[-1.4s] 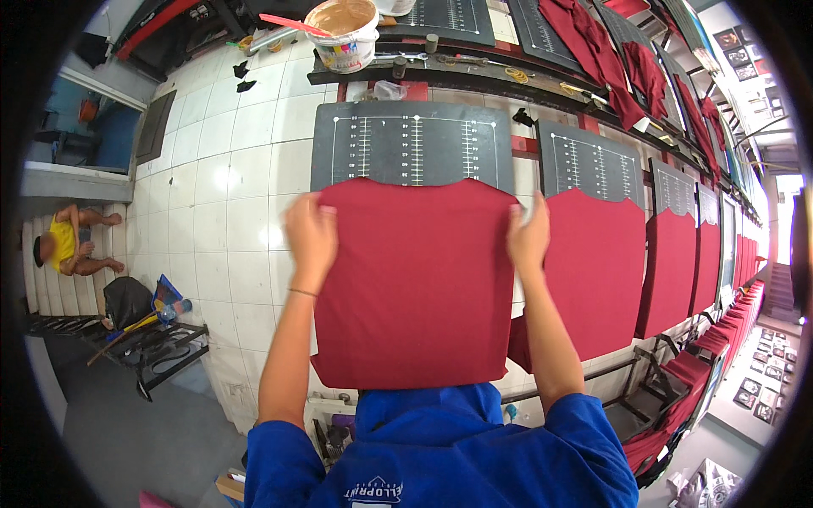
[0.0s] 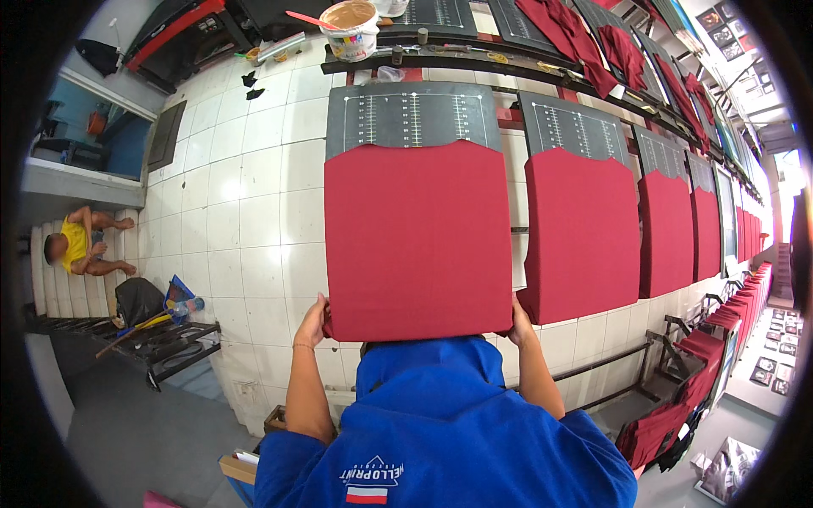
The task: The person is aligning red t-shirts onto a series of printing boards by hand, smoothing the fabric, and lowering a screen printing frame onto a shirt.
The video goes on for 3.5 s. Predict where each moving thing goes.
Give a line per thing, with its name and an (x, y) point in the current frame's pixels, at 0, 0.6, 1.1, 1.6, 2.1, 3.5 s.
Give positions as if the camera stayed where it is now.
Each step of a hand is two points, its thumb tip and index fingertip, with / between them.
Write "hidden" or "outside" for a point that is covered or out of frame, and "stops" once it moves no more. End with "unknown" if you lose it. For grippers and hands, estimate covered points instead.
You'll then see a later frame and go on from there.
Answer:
left hand: (320, 293)/(340, 298) (317, 168)/(326, 170) (307, 180)/(321, 180) (326, 270)/(345, 277) (319, 317)/(336, 319) (495, 322)/(498, 288)
right hand: (515, 291)/(496, 293) (515, 176)/(503, 179) (506, 174)/(498, 178) (413, 201)/(418, 166) (356, 215)/(359, 177) (470, 152)/(480, 123)

